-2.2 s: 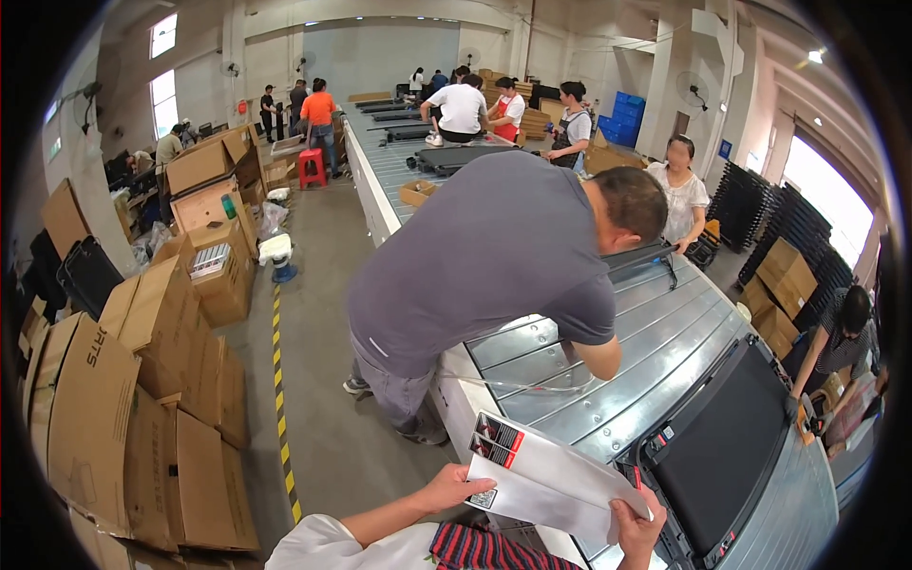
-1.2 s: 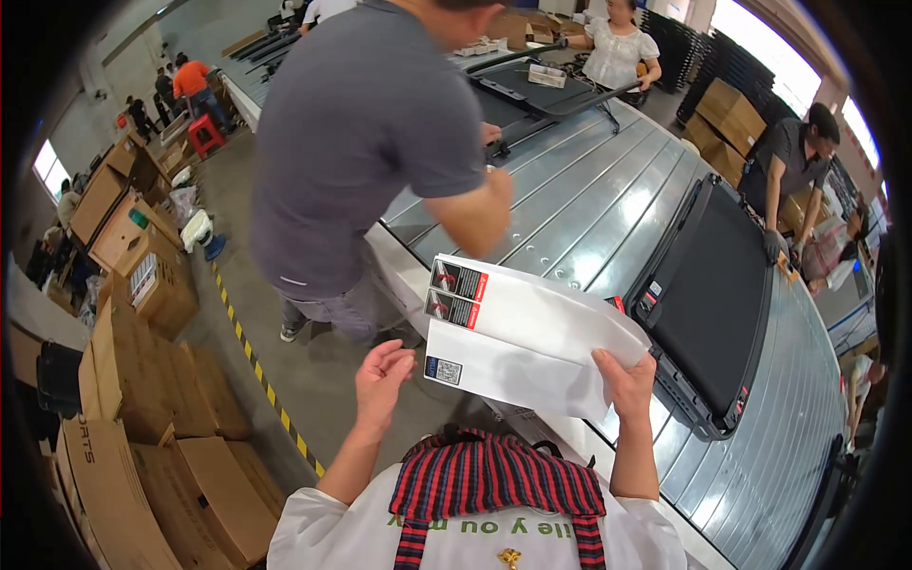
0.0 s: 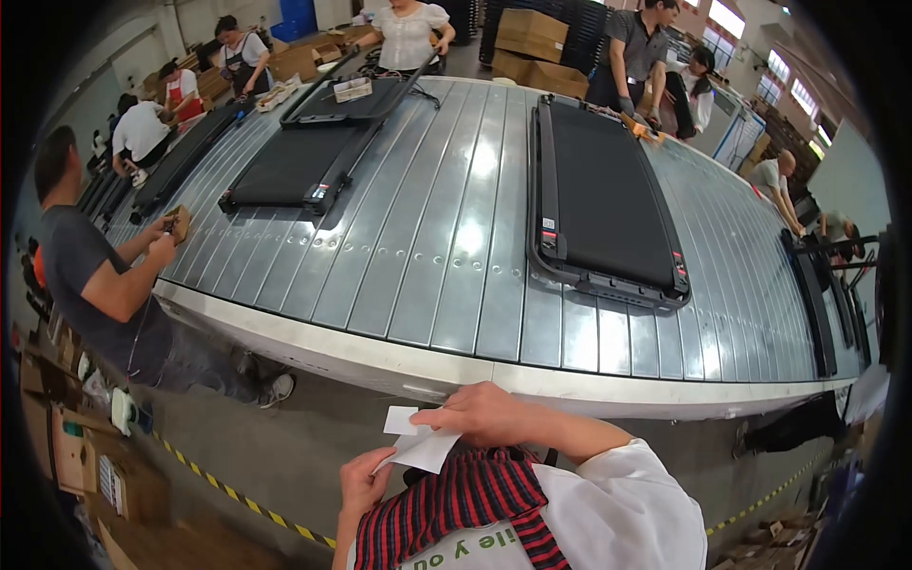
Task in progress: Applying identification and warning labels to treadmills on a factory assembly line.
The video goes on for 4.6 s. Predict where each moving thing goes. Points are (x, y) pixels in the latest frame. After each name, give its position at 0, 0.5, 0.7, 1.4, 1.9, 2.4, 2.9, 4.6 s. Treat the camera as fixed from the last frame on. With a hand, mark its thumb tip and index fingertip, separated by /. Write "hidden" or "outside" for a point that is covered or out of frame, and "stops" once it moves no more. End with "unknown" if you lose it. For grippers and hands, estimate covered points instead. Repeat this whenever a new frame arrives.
white label backing sheets: (425, 449) (426, 445) (438, 434) (483, 371) (444, 396) (309, 446) (260, 450) (290, 352)
red and black warning label: (400, 420) (399, 420) (421, 410) (482, 351) (456, 370) (285, 425) (231, 425) hidden
left hand: (390, 466)/(391, 451) (401, 460)/(401, 450) (411, 452)/(414, 435) (461, 398)/(462, 389) (427, 409)/(431, 397) (305, 462)/(307, 449) (268, 467)/(269, 454) (292, 370)/(296, 360)
right hand: (464, 430)/(415, 417) (461, 436)/(413, 419) (472, 427)/(435, 410) (513, 371)/(494, 351) (474, 379)/(453, 360) (321, 436)/(294, 423) (262, 434)/(235, 424) (295, 345)/(280, 334)

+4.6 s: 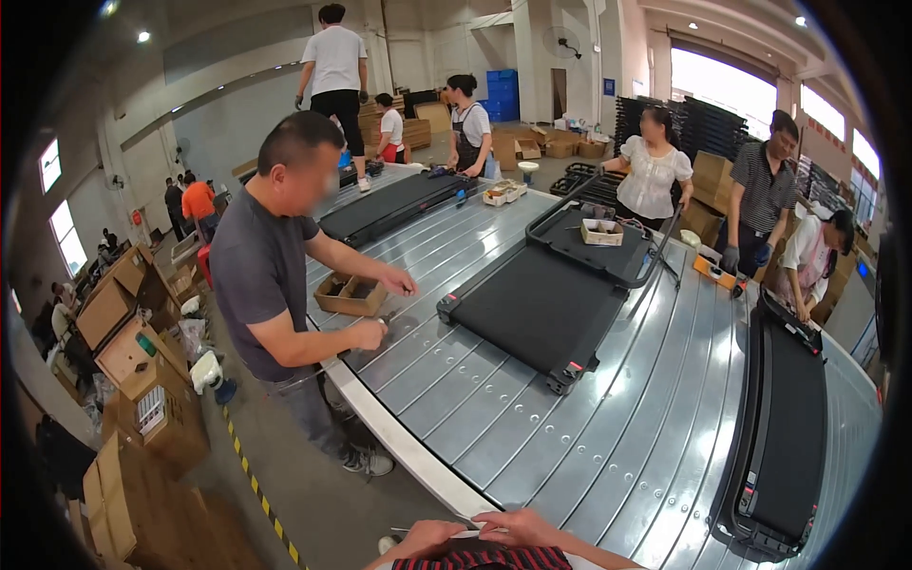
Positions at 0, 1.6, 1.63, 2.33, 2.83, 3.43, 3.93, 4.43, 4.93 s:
white label backing sheets: (467, 533) (457, 431) (456, 418) (503, 414) (497, 437) (464, 436) (450, 433) (463, 423) (528, 398)
red and black warning label: hidden (537, 413) (545, 412) (577, 390) (560, 411) (514, 413) (486, 419) (507, 423) (595, 384)
left hand: (455, 543)/(462, 532) (434, 415)/(444, 415) (438, 406)/(447, 407) (484, 399)/(499, 401) (478, 423)/(490, 424) (447, 424)/(456, 424) (433, 417)/(443, 418) (446, 406)/(460, 410) (516, 380)/(522, 383)
right hand: (483, 538)/(471, 522) (546, 431)/(547, 434) (556, 427)/(556, 429) (582, 402)/(581, 406) (569, 423)/(567, 427) (526, 427)/(526, 430) (498, 433)/(498, 436) (516, 437)/(515, 442) (602, 395)/(600, 399)

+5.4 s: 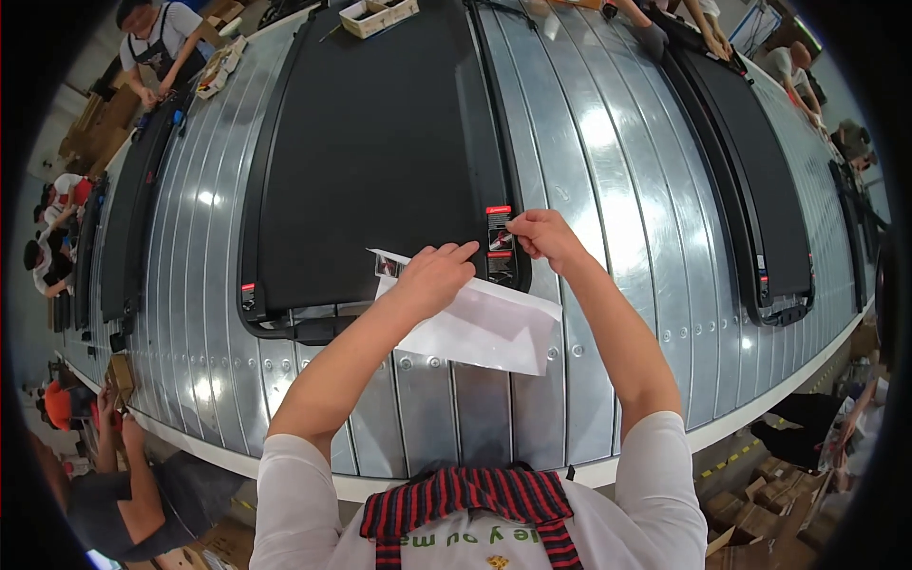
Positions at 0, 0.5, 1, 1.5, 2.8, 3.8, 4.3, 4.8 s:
white label backing sheets: (470, 321) (471, 323) (469, 320) (469, 321) (370, 254) (176, 379) (189, 380) (195, 386)
red and black warning label: hidden hidden hidden hidden (285, 344) (208, 454) (226, 452) (236, 446)
QR code label: hidden hidden (396, 338) (394, 338) (391, 365) (254, 449) hidden hidden
left hand: (449, 281)/(457, 279) (454, 280)/(461, 277) (456, 280)/(462, 278) (458, 280)/(462, 279) (318, 282)/(327, 270) (190, 423)/(191, 391) (205, 415)/(213, 397) (215, 429)/(218, 407)
right hand: (509, 224)/(515, 233) (507, 226)/(512, 234) (507, 225)/(513, 231) (508, 226)/(514, 231) (541, 229)/(534, 223) (217, 428)/(224, 412) (222, 431)/(221, 410) (229, 414)/(226, 393)

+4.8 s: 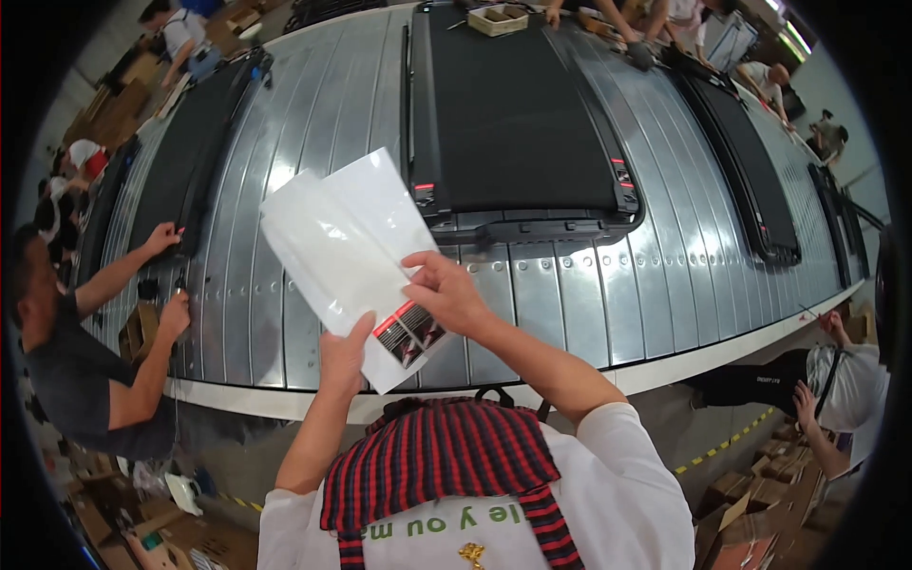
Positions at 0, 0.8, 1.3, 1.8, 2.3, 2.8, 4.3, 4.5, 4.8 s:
white label backing sheets: (356, 264) (380, 256) (353, 262) (314, 253) (353, 261) (373, 269) (358, 345) (402, 392) (425, 416)
red and black warning label: (398, 341) hidden hidden (366, 311) (312, 335) (333, 346) (356, 381) (398, 428) (404, 438)
QR code label: hidden hidden hidden (369, 292) hidden hidden (449, 414) (480, 467) (475, 491)
left hand: (376, 317)/(368, 301) (374, 303)/(375, 299) (351, 306)/(359, 299) (318, 298)/(318, 286) (347, 319)/(351, 306) (355, 333)/(359, 321) (355, 397)/(360, 371) (393, 449)/(398, 420) (403, 457)/(404, 428)
right hand: (408, 292)/(407, 268) (376, 327)/(383, 322) (358, 330)/(363, 328) (382, 296)/(382, 302) (332, 332)/(333, 324) (349, 343)/(349, 336) (446, 356)/(477, 312) (439, 405)/(492, 337) (444, 422)/(527, 328)

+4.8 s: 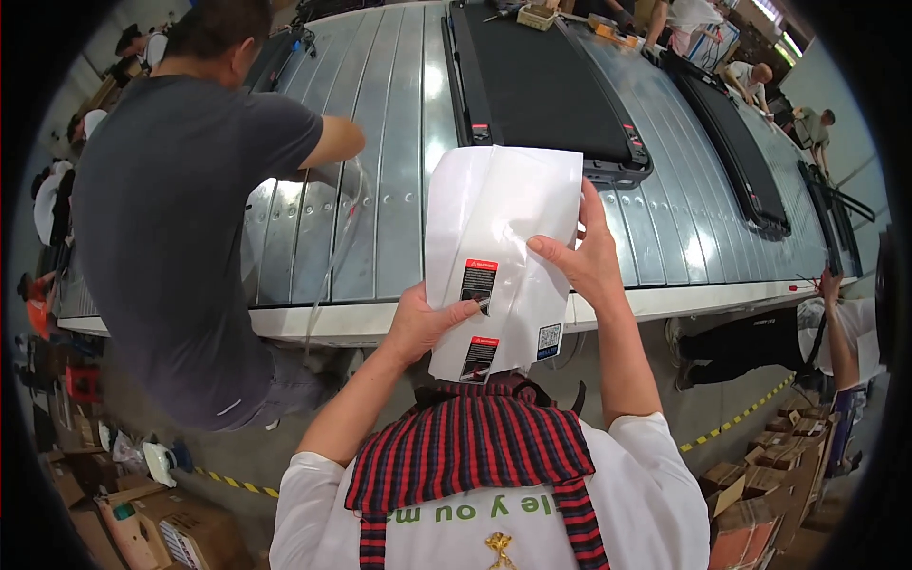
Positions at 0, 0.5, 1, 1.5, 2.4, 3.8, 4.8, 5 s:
white label backing sheets: (502, 256) (587, 217) (568, 155) (550, 138) (464, 109) (489, 142) (467, 230) (462, 208)
red and black warning label: (477, 285) (576, 239) (556, 186) (551, 202) (465, 191) (480, 176) hidden hidden
QR code label: (549, 341) (626, 284) (621, 223) (591, 203) hidden (466, 181) (511, 129) (492, 130)
left hand: (476, 306)/(471, 287) (571, 260)/(564, 240) (555, 205)/(548, 194) (541, 221)/(540, 212) (465, 187)/(489, 185) (482, 189)/(480, 182) (426, 201)/(430, 201) (436, 184)/(442, 183)
right hand: (527, 244)/(583, 181) (613, 219)/(608, 212) (609, 177)/(605, 174) (592, 170)/(583, 164) (499, 182)/(501, 178) (490, 174)/(488, 168) (520, 126)/(522, 131) (500, 129)/(501, 133)

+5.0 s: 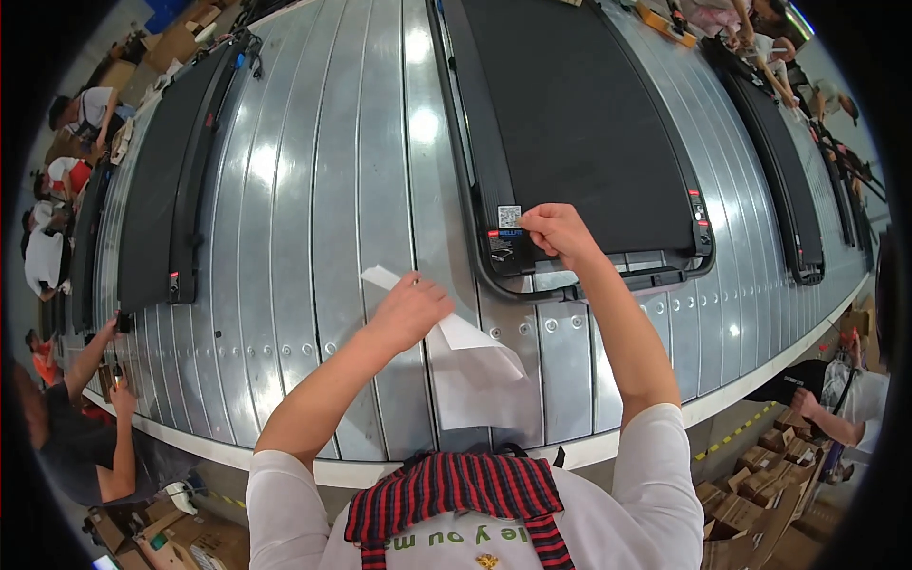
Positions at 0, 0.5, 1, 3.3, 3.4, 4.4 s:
white label backing sheets: (463, 356) (454, 333) (461, 333) (225, 496) (218, 512) outside
red and black warning label: hidden hidden hidden (277, 536) (271, 549) outside
QR code label: (510, 221) (491, 215) (493, 214) hidden hidden hidden
left hand: (428, 314)/(437, 314) (449, 278)/(458, 275) (459, 267)/(462, 269) (282, 536)/(278, 526) (276, 550)/(272, 541) outside
right hand: (523, 220)/(524, 225) (504, 212)/(506, 218) (505, 212)/(506, 217) (242, 503)/(236, 485) (227, 513)/(224, 497) (185, 565)/(188, 561)

